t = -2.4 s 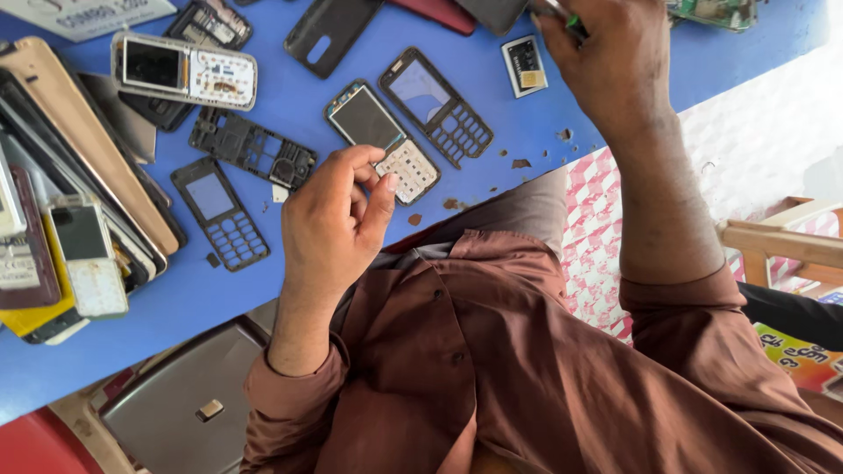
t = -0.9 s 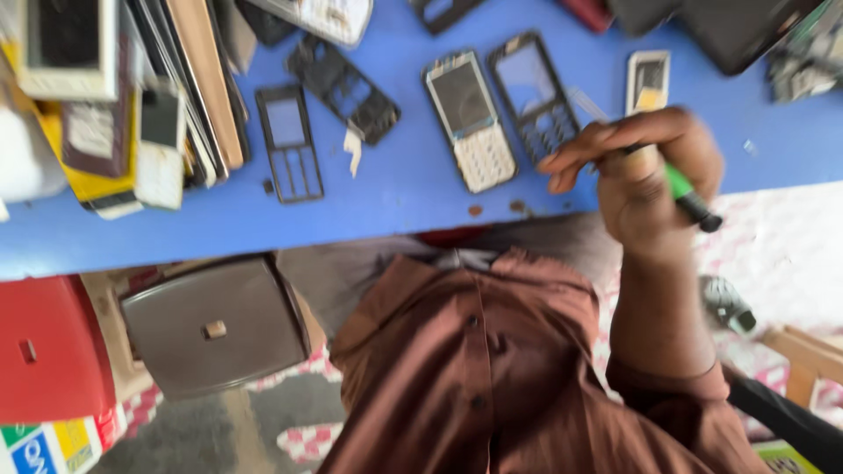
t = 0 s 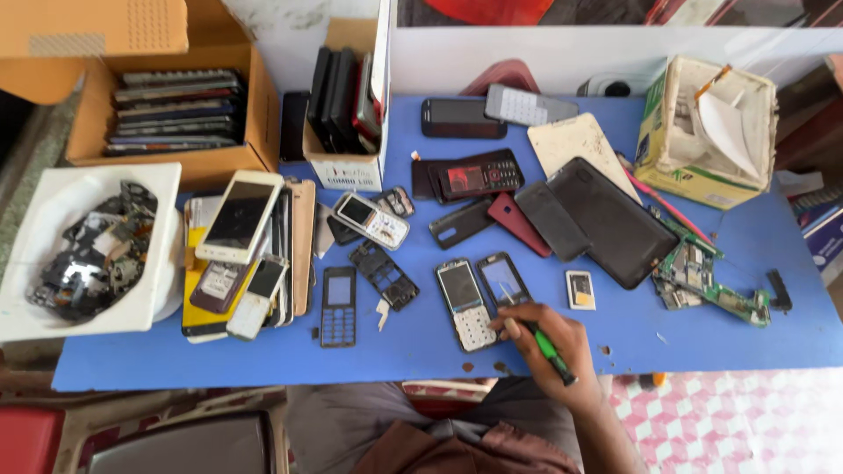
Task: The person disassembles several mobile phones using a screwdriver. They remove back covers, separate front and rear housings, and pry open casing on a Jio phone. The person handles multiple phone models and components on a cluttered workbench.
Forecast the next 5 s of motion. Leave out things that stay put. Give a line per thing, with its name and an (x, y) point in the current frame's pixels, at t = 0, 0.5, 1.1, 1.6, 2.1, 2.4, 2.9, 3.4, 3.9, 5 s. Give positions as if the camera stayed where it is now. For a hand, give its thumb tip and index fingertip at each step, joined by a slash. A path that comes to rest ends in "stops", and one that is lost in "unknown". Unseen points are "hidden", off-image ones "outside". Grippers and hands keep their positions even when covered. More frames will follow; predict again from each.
green and black screwdriver: (547, 346) (559, 304) (575, 281) (587, 253) (559, 244) (561, 243) (606, 241) (567, 281) (583, 276) (590, 258)
opened phone with white keypad: (465, 304) (465, 304) (465, 304) (478, 253) (494, 253) (489, 253) (478, 249) stops
black phone front housing: (507, 288) (507, 288) (507, 288) (507, 288) (507, 288) (507, 288) (507, 288) (531, 220) (525, 208) (525, 208)
left hand: (355, 340)/(305, 303) (442, 324)/(408, 276) (496, 310)/(463, 206) (495, 312)/(465, 227) (500, 305)/(482, 250) (515, 299)/(467, 216) (495, 270)/(461, 212) (496, 278)/(477, 213) (496, 277)/(470, 214) (493, 274)/(471, 211)
right hand: (511, 321)/(505, 309) (527, 277)/(529, 264) (545, 252)/(540, 244) (561, 235)/(557, 209) (507, 248)/(537, 207) (507, 253)/(544, 209) (629, 240)/(595, 209) (553, 266)/(554, 251) (568, 263)/(574, 248) (582, 246)/(576, 246)

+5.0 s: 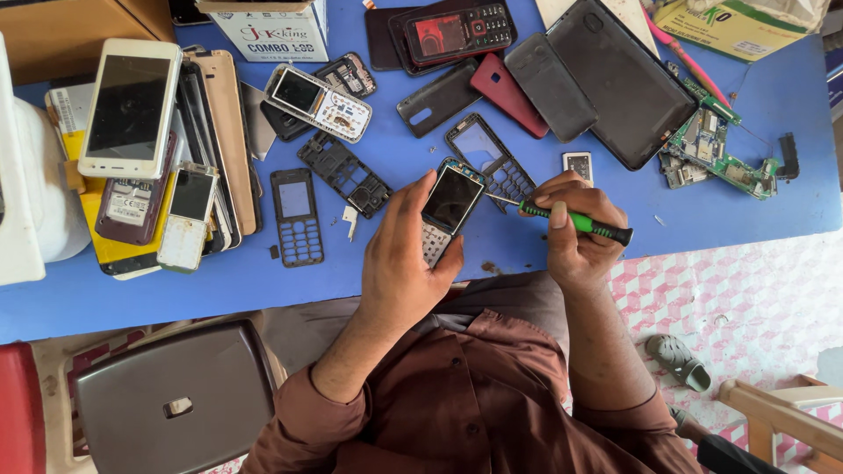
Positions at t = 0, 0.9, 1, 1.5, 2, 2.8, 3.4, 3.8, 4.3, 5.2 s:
green and black screwdriver: (566, 217) (551, 230) (545, 230) (558, 216) (562, 224) (561, 222) (577, 241) (577, 250) (563, 237) (558, 217)
right hand: (558, 205)/(551, 203) (531, 209)/(534, 212) (526, 209)/(529, 210) (546, 203)/(535, 198) (550, 206)/(538, 204) (558, 214)/(536, 209) (575, 231)/(562, 225) (569, 232)/(561, 230) (548, 219)/(542, 218) (543, 204)/(532, 201)

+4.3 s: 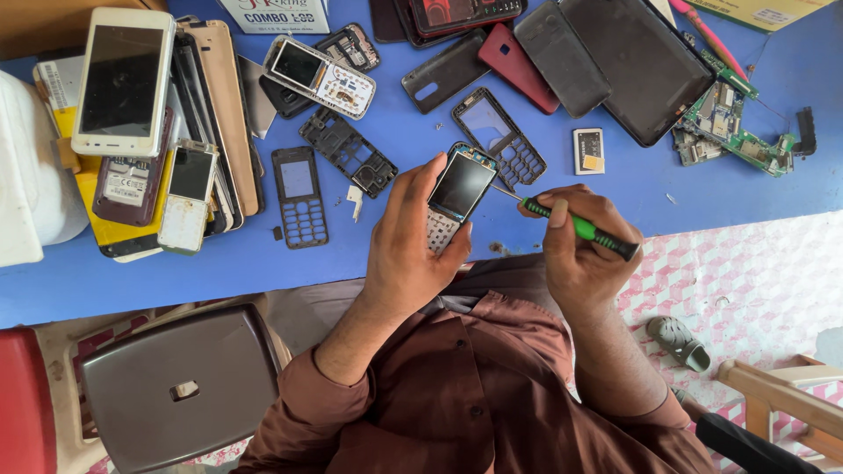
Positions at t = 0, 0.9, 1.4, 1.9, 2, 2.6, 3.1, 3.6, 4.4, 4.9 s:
green and black screwdriver: (572, 222) (566, 201) (571, 199) (545, 230) (560, 216) (567, 201) (565, 216) (582, 194) (562, 201) (571, 203)
left hand: (466, 226)/(438, 154) (457, 223)/(431, 153) (461, 222)/(426, 149) (459, 218)/(422, 148) (459, 219)/(420, 148) (460, 222)/(421, 148) (465, 220)/(424, 148) (468, 227)/(433, 150) stops
right hand: (556, 203)/(550, 202) (551, 187)/(539, 184) (565, 187)/(545, 185) (531, 202)/(530, 200) (546, 197)/(536, 192) (566, 192)/(543, 187) (557, 202)/(546, 192) (563, 179)/(552, 177) (566, 191)/(543, 183) (566, 191)/(545, 185)

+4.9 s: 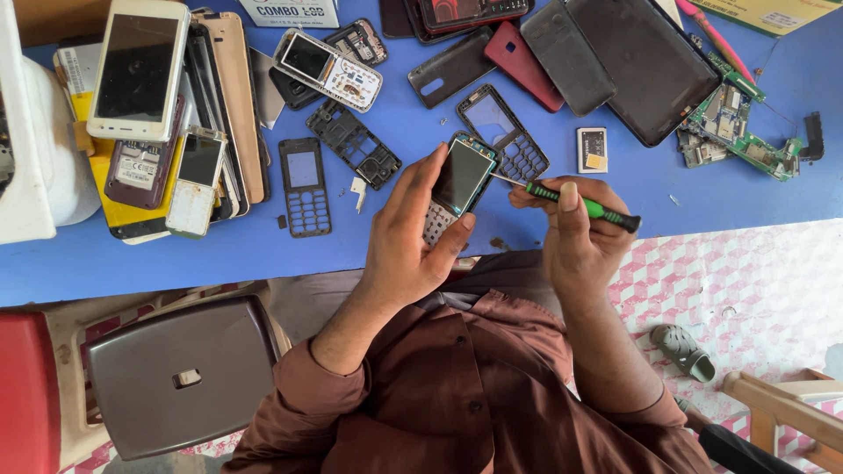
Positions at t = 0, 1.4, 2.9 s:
green and black screwdriver: (577, 203) (556, 248) (597, 211)
opened phone with white keypad: (456, 190) (458, 192) (457, 165)
left hand: (473, 217)/(441, 145) (467, 215)/(448, 151) (464, 191)/(443, 133)
right hand: (572, 191)/(551, 185) (540, 217)/(546, 221) (562, 209)/(563, 188)

